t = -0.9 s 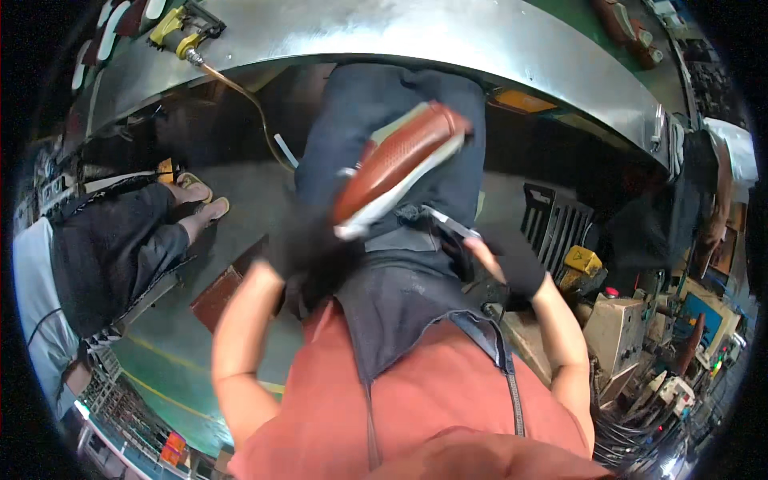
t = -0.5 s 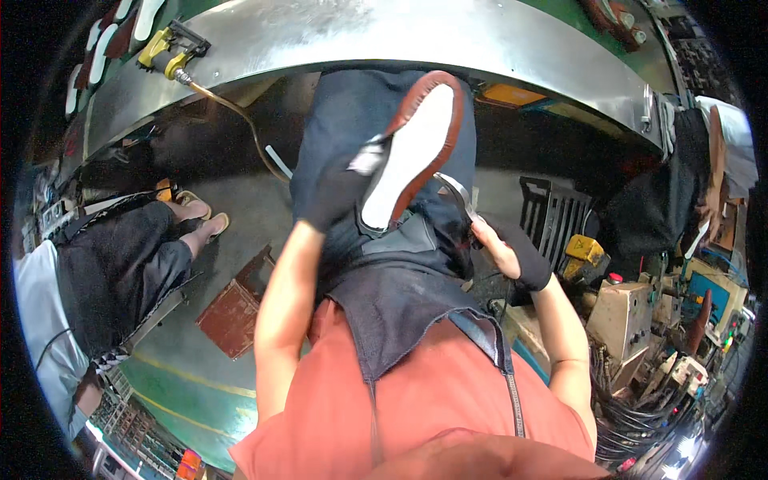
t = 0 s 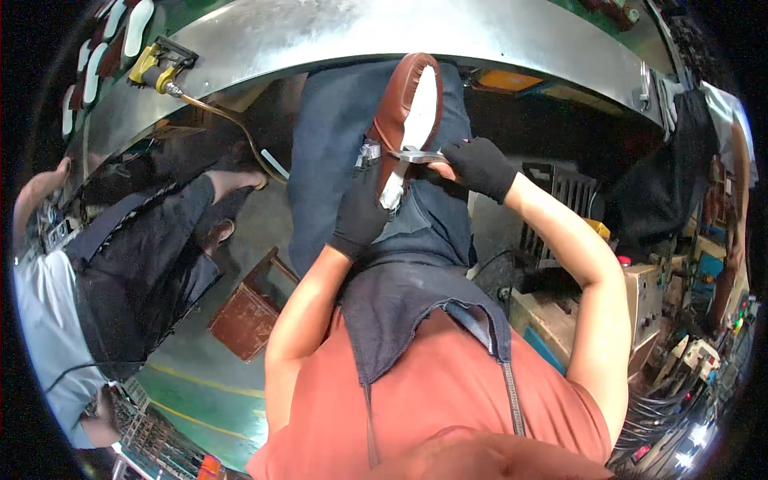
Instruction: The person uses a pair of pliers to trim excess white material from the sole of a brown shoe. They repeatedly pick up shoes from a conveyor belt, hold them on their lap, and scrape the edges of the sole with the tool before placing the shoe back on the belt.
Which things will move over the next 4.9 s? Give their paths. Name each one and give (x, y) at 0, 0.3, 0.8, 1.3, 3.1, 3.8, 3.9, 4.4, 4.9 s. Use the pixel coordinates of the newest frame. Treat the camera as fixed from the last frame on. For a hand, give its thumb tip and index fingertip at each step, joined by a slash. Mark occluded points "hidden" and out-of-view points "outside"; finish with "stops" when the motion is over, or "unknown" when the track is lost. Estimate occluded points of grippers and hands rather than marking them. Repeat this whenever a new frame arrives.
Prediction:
brown shoe with white sole: (407, 126) (424, 116) (404, 132) (423, 129) outside outside stops
brown shoe with white sole: hidden hidden hidden hidden outside outside outside (380, 170) (388, 153)
metal pliers: (426, 157) (454, 173) (421, 188) (450, 145) (435, 131) (439, 130) (432, 133) (459, 142) (420, 154)
left hand: (403, 193)/(377, 153) (413, 156)/(379, 118) (382, 136)/(386, 113) (409, 118)/(408, 109) outside outside outside (377, 134)/(384, 104) (359, 63)/(396, 83)
right hand: (436, 169)/(454, 162) (455, 175)/(475, 181) (434, 197)/(447, 190) (458, 160)/(468, 163) (442, 134)/(431, 149) (438, 140)/(437, 123) (440, 141)/(434, 134) (466, 157)/(446, 182) (437, 143)/(410, 143)

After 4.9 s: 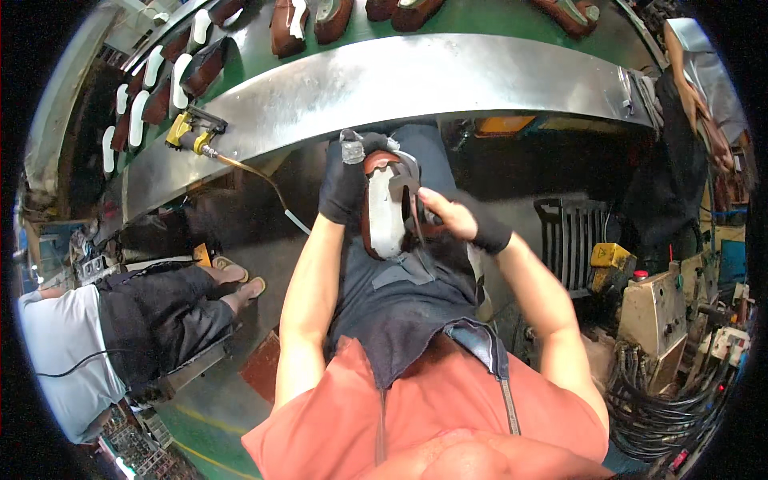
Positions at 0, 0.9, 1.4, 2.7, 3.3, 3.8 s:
brown shoe with white sole: (386, 206) (382, 273) (391, 272) (395, 212) (396, 216) (395, 208)
metal pliers: (413, 204) hidden hidden (416, 196) (422, 230) (403, 240)
left hand: (352, 134)/(387, 146) (404, 301)/(363, 242) (407, 286)/(377, 248) (385, 192)/(371, 177) (395, 247)/(389, 238) (410, 268)/(386, 234)
right hand: (424, 192)/(405, 196) (421, 334)/(425, 309) (431, 331)/(436, 305) (421, 197)/(449, 214) (428, 234)/(445, 250) (411, 253)/(419, 257)

